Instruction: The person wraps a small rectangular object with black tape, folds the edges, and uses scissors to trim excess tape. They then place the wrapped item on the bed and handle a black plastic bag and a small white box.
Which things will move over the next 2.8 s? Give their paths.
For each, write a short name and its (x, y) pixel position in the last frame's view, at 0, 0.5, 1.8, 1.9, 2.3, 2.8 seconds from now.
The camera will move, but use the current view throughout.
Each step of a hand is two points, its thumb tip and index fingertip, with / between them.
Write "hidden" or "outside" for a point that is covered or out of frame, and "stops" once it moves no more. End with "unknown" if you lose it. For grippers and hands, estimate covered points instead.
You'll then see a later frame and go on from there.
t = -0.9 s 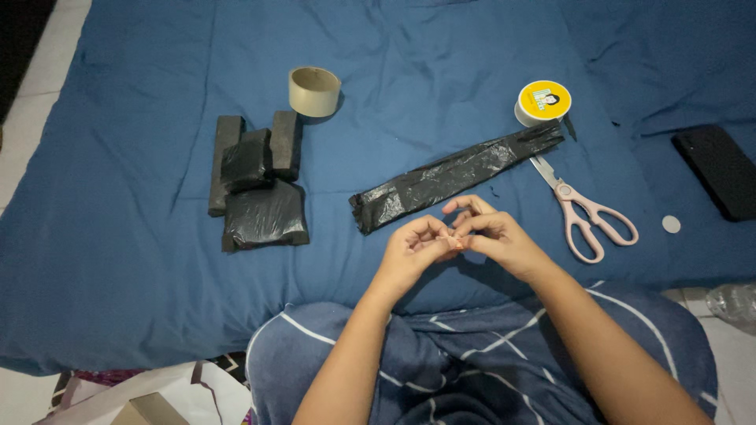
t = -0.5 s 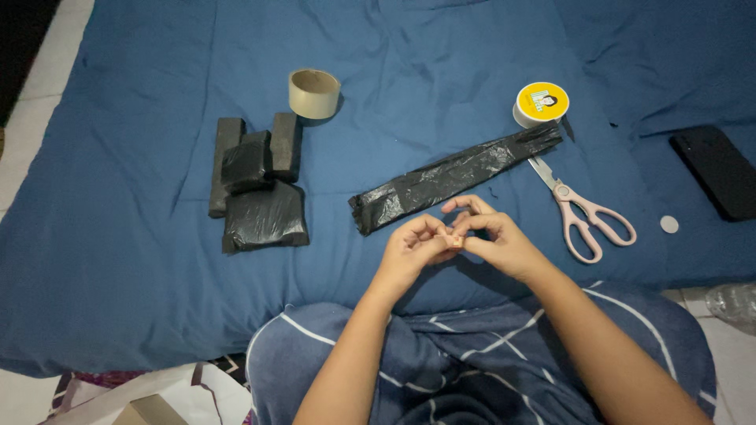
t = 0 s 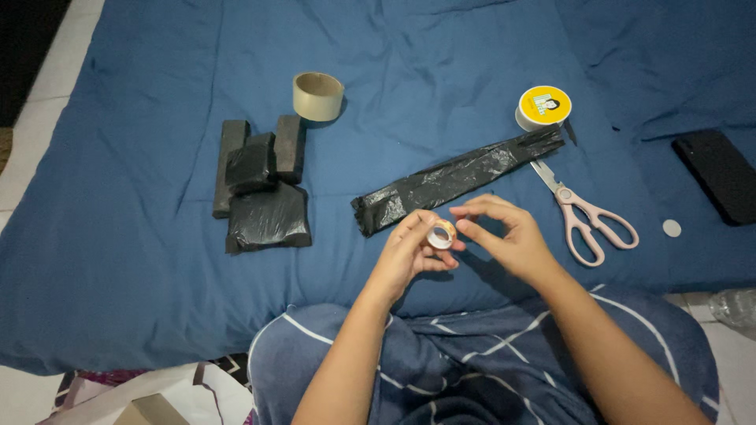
small clear tape roll: (442, 235) (440, 241) (457, 260) (460, 262) (456, 255) (453, 255)
left hand: (428, 217)/(440, 226) (430, 220)/(444, 231) (463, 242)/(459, 247) (463, 243)/(459, 249) (460, 237)/(446, 221) (458, 239)/(464, 226)

